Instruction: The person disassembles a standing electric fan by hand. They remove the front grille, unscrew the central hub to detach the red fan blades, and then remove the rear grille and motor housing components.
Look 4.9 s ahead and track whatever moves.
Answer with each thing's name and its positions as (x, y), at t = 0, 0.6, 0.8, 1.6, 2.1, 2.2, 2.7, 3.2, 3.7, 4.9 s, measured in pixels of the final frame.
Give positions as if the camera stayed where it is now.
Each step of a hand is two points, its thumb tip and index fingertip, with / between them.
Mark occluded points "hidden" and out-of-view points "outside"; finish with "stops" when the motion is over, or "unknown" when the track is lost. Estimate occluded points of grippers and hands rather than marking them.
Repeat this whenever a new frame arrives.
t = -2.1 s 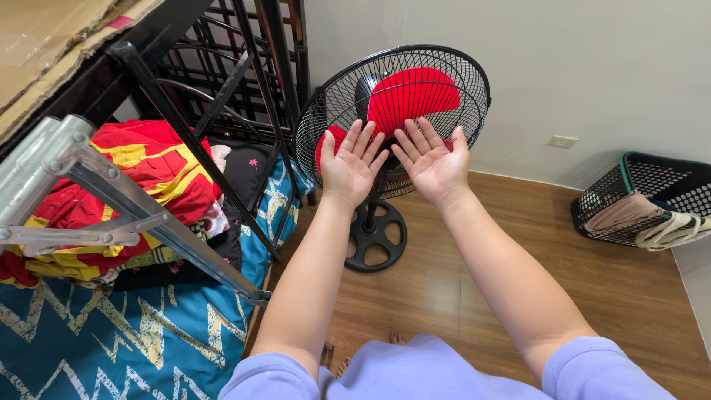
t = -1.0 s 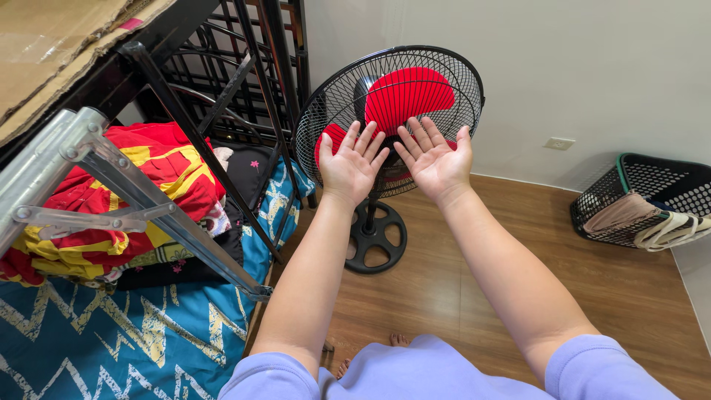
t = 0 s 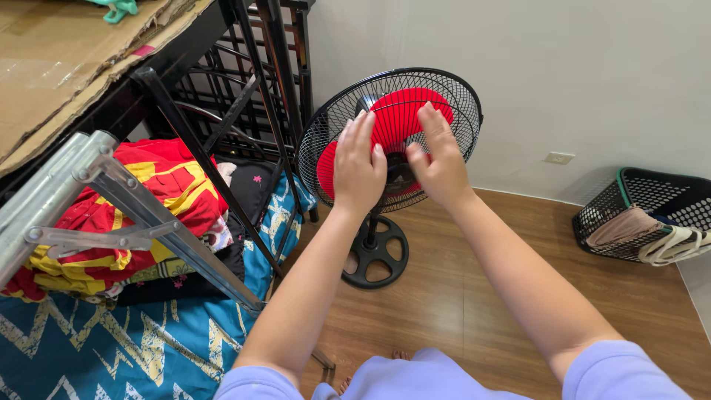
black wire front fan grille: (391, 147) (391, 147) (391, 147) (391, 147) (391, 147) (391, 147) (391, 147) (410, 126) (407, 122) (416, 114)
black standing fan with red blades: (389, 169) (389, 169) (389, 169) (389, 169) (389, 169) (389, 169) (389, 169) (399, 152) (395, 151) (405, 143)
left hand: (380, 147)/(369, 112) (380, 191)/(374, 148) (397, 163)/(380, 128) (324, 143)/(372, 129) (324, 134)/(371, 120) (327, 135)/(365, 120) (360, 120)/(359, 104) (316, 109)/(307, 106) (297, 114)/(298, 120) (309, 125)/(316, 125)
right hand: (411, 148)/(422, 110) (394, 178)/(398, 141) (409, 148)/(409, 128) (471, 134)/(430, 125) (473, 128)/(431, 118) (472, 128)/(432, 118) (438, 94)/(427, 86) (472, 80)/(466, 78) (473, 88)/(469, 93) (478, 71)/(471, 77)

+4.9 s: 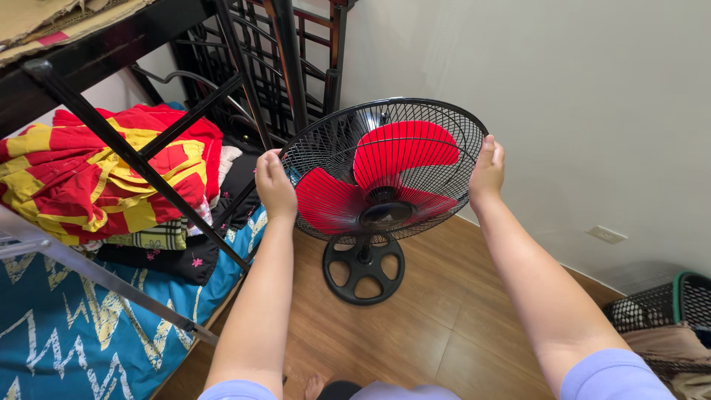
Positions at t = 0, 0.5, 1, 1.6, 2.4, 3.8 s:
black wire front fan grille: (383, 178) (380, 183) (388, 183) (374, 185) stops
left hand: (270, 154)/(284, 153) (264, 179)/(283, 176) (258, 182)/(285, 180) (278, 166)/(297, 168) (294, 193)/(288, 184) (252, 186)/(280, 178)
right hand: (491, 139)/(486, 140) (496, 146)/(491, 144) (405, 126)/(414, 103) (342, 139)/(360, 109) (348, 140)/(364, 112) (347, 142)/(361, 113)

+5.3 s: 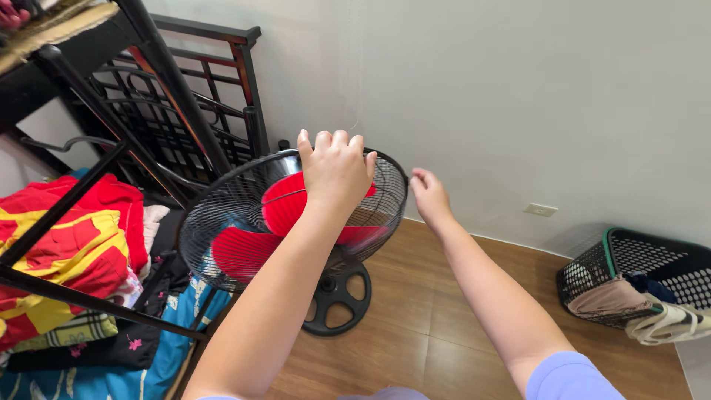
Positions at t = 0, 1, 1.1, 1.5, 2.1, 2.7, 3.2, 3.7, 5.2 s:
black wire front fan grille: (292, 226) (294, 216) (293, 215) (292, 214) (290, 214) (303, 215) (295, 213) (299, 208) (303, 215)
left hand: (371, 154)/(354, 148) (372, 154)/(350, 146) (371, 152)/(350, 147) (370, 152)/(349, 146) (368, 151)/(347, 146) (328, 148)/(321, 134) (271, 157)/(236, 137) (268, 156)/(240, 146) (334, 155)/(304, 136)
right hand: (413, 175)/(412, 168) (398, 169)/(391, 180) (398, 171)/(393, 181) (406, 175)/(401, 186) (405, 177)/(398, 181) (418, 169)/(406, 180) (387, 227)/(375, 233) (373, 241)/(364, 241) (372, 232)/(357, 235)

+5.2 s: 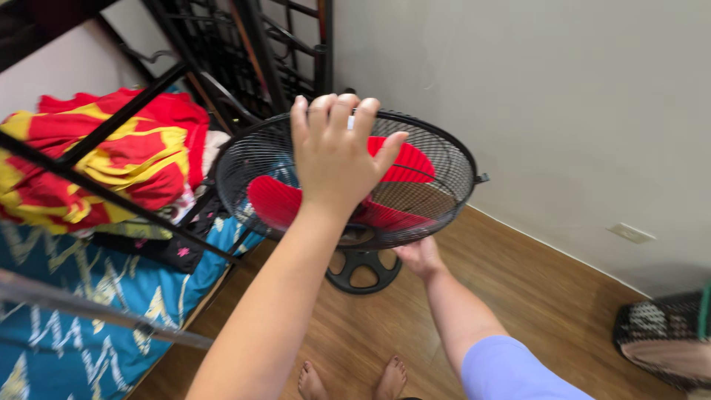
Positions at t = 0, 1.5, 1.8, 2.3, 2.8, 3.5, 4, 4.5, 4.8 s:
black wire front fan grille: (348, 187) (349, 184) (348, 182) (384, 162) (391, 170) (380, 167) (387, 167) stops
black standing fan with red blades: (350, 206) (351, 204) (352, 203) (379, 187) (388, 195) stops
left hand: (399, 133)/(370, 102) (386, 120)/(359, 100) (371, 116)/(365, 87) (279, 183)/(252, 151) (285, 234)/(307, 235) (274, 218)/(300, 199) (281, 219)/(297, 202) stops
right hand: (416, 220)/(399, 218) (407, 222)/(397, 216) (418, 216)/(393, 203) (436, 231)/(409, 215) (435, 243)/(415, 232) (427, 230)/(399, 209) (426, 227)/(414, 206) stops

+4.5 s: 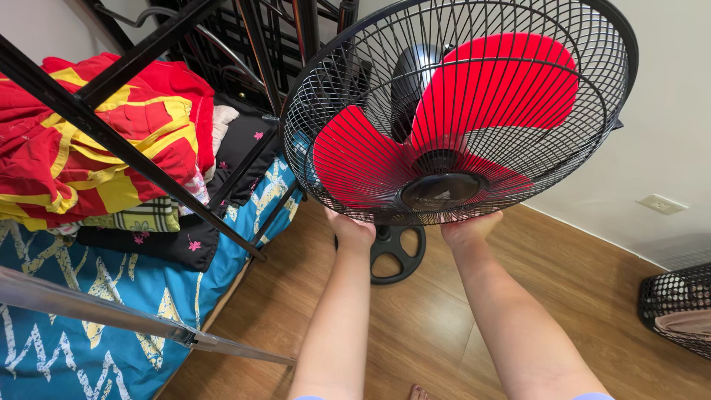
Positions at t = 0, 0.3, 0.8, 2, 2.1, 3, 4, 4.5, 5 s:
black wire front fan grille: (453, 124) (453, 125) (458, 132) (448, 151) (447, 151) (440, 135) (432, 145) (444, 140) (486, 160)
black standing fan with red blades: (435, 163) (434, 165) (442, 170) (449, 172) (450, 172) (438, 171) (450, 173) stops
left hand: (324, 189)/(342, 170) (323, 192)/(337, 173) (284, 175)/(292, 154) (288, 139)/(288, 141) (289, 137)/(288, 141) (272, 136)/(284, 136) (256, 149)/(268, 153) (246, 152)/(262, 157) (286, 167)/(331, 142)
right hand: (496, 193)/(478, 172) (498, 196)/(480, 174) (499, 191)/(480, 173) (504, 200)/(476, 182) (505, 201)/(477, 183) (507, 194)/(474, 178) (522, 222)/(504, 221) (551, 223)/(539, 227) (594, 217)/(573, 214)

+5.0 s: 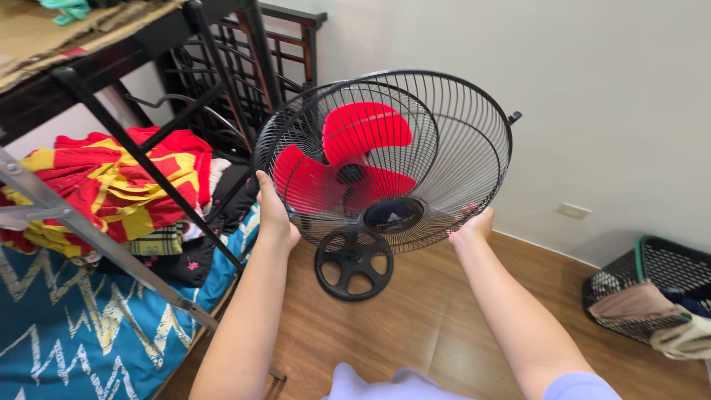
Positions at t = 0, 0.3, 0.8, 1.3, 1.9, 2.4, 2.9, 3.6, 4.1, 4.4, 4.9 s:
black wire front fan grille: (389, 167) (435, 226) (478, 265) (496, 230) (456, 154) (197, 48) outside outside outside outside outside
left hand: (256, 169)/(286, 159) (314, 189)/(338, 189) (368, 207)/(377, 219) (414, 198)/(410, 175) (339, 134)/(332, 112) (18, 142)/outside outside outside outside outside outside
right hand: (486, 206)/(472, 205) (534, 213)/(504, 202) (609, 269)/(586, 252) (614, 271)/(594, 269) (597, 182)/(568, 185) (365, 111)/(369, 84) (176, 87)/(198, 44) outside (7, 46)/outside outside outside

